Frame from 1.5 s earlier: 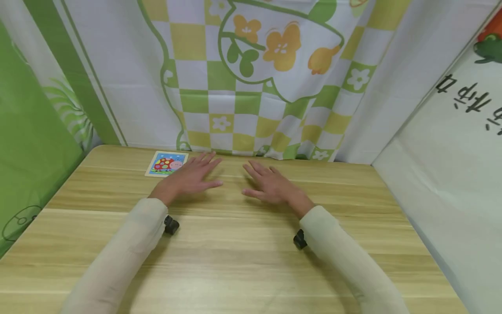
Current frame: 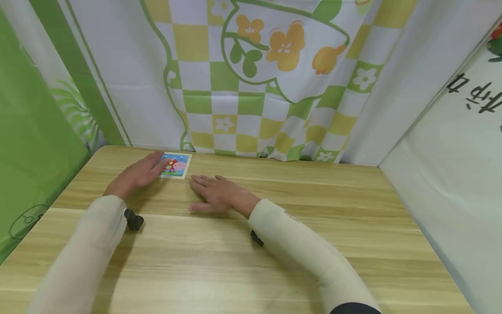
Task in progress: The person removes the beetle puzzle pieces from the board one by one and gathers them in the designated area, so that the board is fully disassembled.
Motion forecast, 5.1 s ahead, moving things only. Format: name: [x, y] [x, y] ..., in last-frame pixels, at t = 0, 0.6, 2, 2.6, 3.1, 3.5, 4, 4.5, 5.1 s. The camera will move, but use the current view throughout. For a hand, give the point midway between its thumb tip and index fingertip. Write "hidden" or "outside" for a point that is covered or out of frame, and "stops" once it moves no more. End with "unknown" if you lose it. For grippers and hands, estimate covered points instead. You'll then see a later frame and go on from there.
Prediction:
square wooden beetle puzzle board: [173, 166] [173, 165] [183, 172] [203, 180] [214, 190] [220, 198] [226, 199] stops
left hand: [171, 155] [170, 154] [180, 166] [198, 178] [206, 189] [211, 197] [216, 200] stops

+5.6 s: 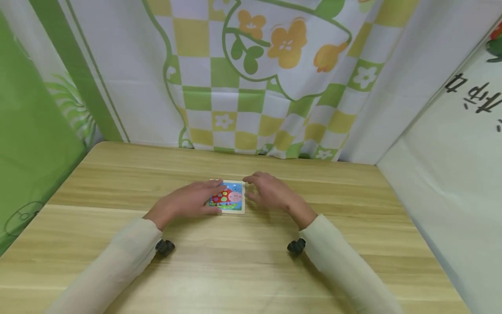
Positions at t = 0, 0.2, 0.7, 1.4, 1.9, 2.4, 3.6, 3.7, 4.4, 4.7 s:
left hand: [228, 198] [232, 200] [235, 203] stops

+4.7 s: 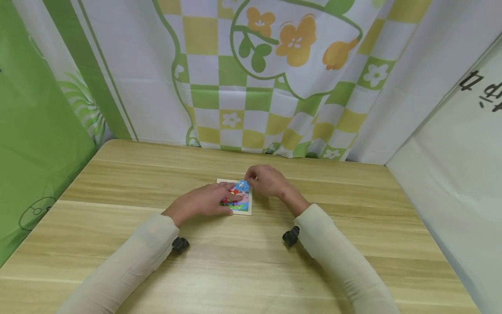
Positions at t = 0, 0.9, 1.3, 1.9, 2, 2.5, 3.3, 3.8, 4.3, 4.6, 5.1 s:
blue corner puzzle piece: [244, 186] [280, 186] [306, 188] [334, 190] stops
right hand: [251, 180] [286, 179] [311, 182] [338, 184] [341, 184] [341, 184] [340, 185] [323, 177] [289, 187] [275, 188] [251, 186]

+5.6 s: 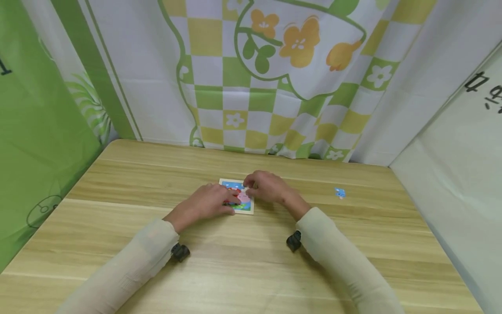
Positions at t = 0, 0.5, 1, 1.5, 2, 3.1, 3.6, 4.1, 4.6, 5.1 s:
right hand: [249, 189] [249, 189] [248, 185] [248, 184] [246, 182] stops

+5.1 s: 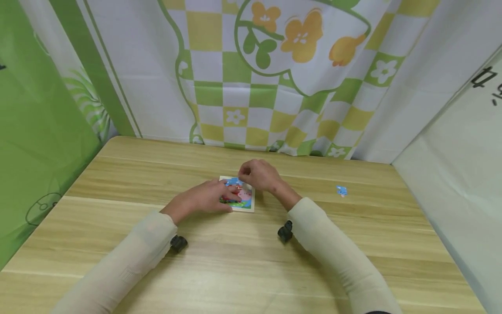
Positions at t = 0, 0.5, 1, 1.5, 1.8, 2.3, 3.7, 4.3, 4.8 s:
blue puzzle piece with red edge: [235, 181] [252, 182] [283, 185] [307, 185] [314, 186] [319, 186] stops
right hand: [243, 178] [260, 177] [290, 180] [313, 181] [321, 182] [326, 181] [325, 182] [299, 178] [272, 181]

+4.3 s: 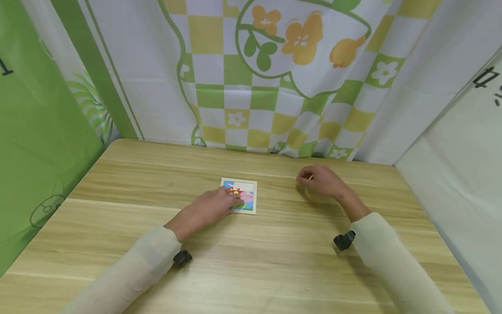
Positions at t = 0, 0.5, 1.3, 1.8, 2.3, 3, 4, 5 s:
right hand: [301, 180] [274, 183] [247, 185] [240, 187] [240, 187] [240, 187] [235, 179] [235, 179]

